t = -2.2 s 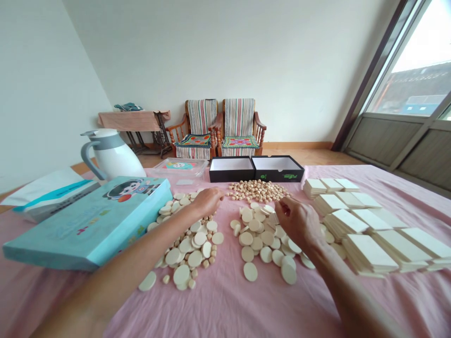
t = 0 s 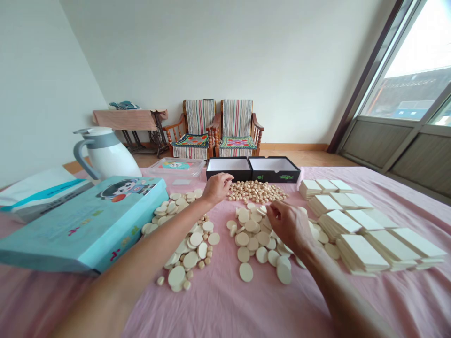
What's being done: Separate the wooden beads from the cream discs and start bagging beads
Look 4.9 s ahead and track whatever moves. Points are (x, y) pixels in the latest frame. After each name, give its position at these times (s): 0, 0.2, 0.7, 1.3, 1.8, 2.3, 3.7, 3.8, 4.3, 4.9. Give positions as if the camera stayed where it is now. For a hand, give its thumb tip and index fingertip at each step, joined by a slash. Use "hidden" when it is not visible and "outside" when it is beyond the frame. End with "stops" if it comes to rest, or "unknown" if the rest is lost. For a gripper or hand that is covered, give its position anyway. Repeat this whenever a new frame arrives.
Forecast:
left hand: (230, 182)/(234, 178) (216, 192)/(222, 190) (181, 214)/(188, 210) (176, 218)/(185, 214) stops
right hand: (270, 207)/(275, 218) (267, 211)/(272, 220) (229, 227)/(226, 229) (216, 226)/(210, 224) (244, 215)/(238, 212) (209, 218)/(207, 218) (209, 224)/(209, 223) (213, 220)/(213, 219) (228, 207)/(226, 209) (211, 229)/(208, 230)

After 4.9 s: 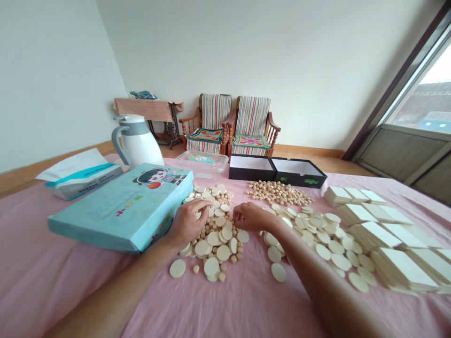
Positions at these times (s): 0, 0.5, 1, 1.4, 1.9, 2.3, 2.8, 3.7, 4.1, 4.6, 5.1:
cream wooden disc: (243, 237) (243, 237) (243, 237) (243, 237) (243, 237) (243, 237) (243, 237) (249, 223) (271, 210) hidden hidden
cream wooden disc: hidden hidden (227, 233) (227, 233) (227, 233) (227, 233) (227, 233) (227, 233) (227, 233) (229, 233) (272, 221)
right hand: (241, 224)/(236, 224) (240, 223)/(237, 220) (266, 201)/(261, 200) (248, 218)/(241, 219) (254, 210)/(249, 209) (273, 197)/(269, 195) (263, 199)/(261, 200) (256, 230)/(247, 221) (273, 217)/(262, 211) (232, 238)/(224, 231) (275, 225)/(263, 218)

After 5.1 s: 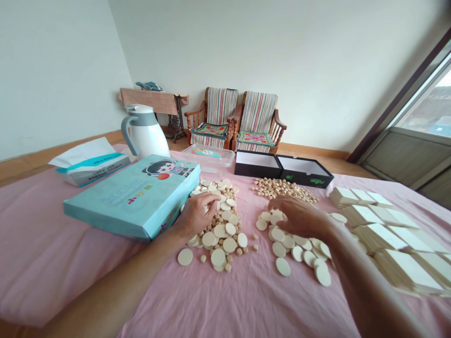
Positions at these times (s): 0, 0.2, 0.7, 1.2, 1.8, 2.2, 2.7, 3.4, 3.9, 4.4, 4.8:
small wooden bead: (254, 237) (254, 237) (253, 221) (267, 193) hidden hidden hidden hidden hidden hidden hidden
small wooden bead: (256, 247) (256, 247) (256, 247) (256, 247) (257, 216) (253, 183) hidden hidden hidden hidden hidden
cream wooden disc: hidden hidden hidden hidden hidden hidden hidden hidden (228, 186) (247, 200) (269, 223)
right hand: (282, 221)/(269, 213) (268, 230)/(258, 226) (262, 225)/(254, 225) (272, 195)/(268, 198) (264, 219)/(259, 219) (256, 185)/(253, 182) (238, 192)/(234, 186) (266, 217)/(256, 214) (230, 189)/(226, 183) (252, 204)/(244, 199) (269, 234)/(256, 229)

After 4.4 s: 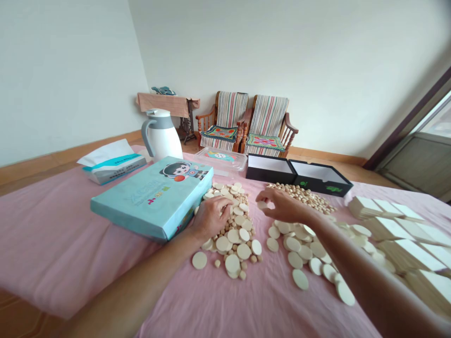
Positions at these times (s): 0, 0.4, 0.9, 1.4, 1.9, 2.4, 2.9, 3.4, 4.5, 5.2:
cream wooden disc: (262, 205) (287, 230) hidden hidden hidden hidden hidden hidden hidden hidden
cream wooden disc: hidden hidden hidden (243, 191) (241, 190) (289, 219) hidden hidden hidden hidden
small wooden bead: hidden hidden hidden hidden hidden (259, 198) (257, 197) (267, 184) hidden hidden
right hand: (267, 209)/(258, 204) (287, 242)/(273, 235) (276, 242)/(271, 241) (245, 194)/(241, 189) (244, 192)/(243, 188) (286, 226)/(276, 224) (263, 198)/(259, 197) (271, 187)/(266, 186) (250, 197)/(245, 197) (259, 190)/(251, 185)

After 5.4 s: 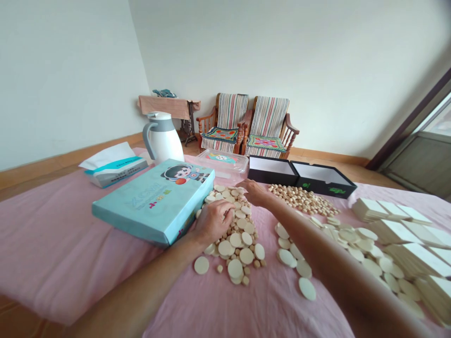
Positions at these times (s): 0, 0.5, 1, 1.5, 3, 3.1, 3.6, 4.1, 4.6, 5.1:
cream wooden disc: (242, 191) (256, 197) (306, 221) hidden hidden hidden hidden hidden hidden hidden
cream wooden disc: hidden hidden hidden hidden hidden (238, 188) (277, 226) hidden hidden hidden
right hand: (247, 195)/(237, 189) (257, 201)/(253, 195) (304, 228)/(294, 218) (250, 196)/(243, 191) (243, 192)/(234, 188) (242, 193)/(236, 190) (285, 231)/(269, 226) (257, 203)/(249, 200) (255, 205)/(249, 204) (284, 190)/(279, 188)

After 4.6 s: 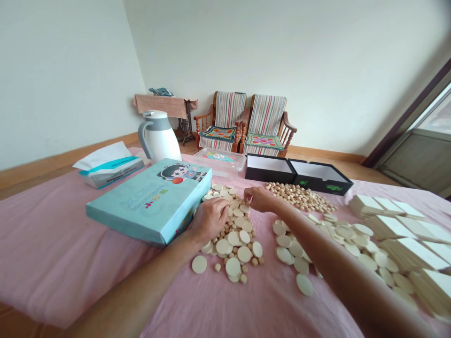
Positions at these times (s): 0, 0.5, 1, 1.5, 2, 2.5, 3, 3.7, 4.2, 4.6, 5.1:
cream wooden disc: hidden hidden hidden hidden hidden (244, 209) (326, 226) hidden hidden hidden hidden
cream wooden disc: hidden hidden hidden hidden hidden hidden hidden hidden (241, 205) (298, 218) hidden
left hand: (227, 207)/(233, 207) (227, 207)/(233, 207) (227, 207)/(233, 207) (227, 207)/(233, 207) (227, 208)/(233, 207) (227, 207)/(233, 208) (228, 208)/(235, 208) (239, 217)/(244, 214) (248, 208)/(247, 211) (296, 223)/(299, 218) (242, 227)/(250, 222)
right hand: (253, 203)/(247, 202) (282, 188)/(276, 186) (253, 205)/(246, 204) (264, 197)/(259, 196) (252, 206)/(248, 202) (247, 213)/(243, 209) (320, 226)/(314, 217) (327, 221)/(323, 226) (341, 214)/(335, 219) (338, 215)/(335, 222) (332, 217)/(329, 223)

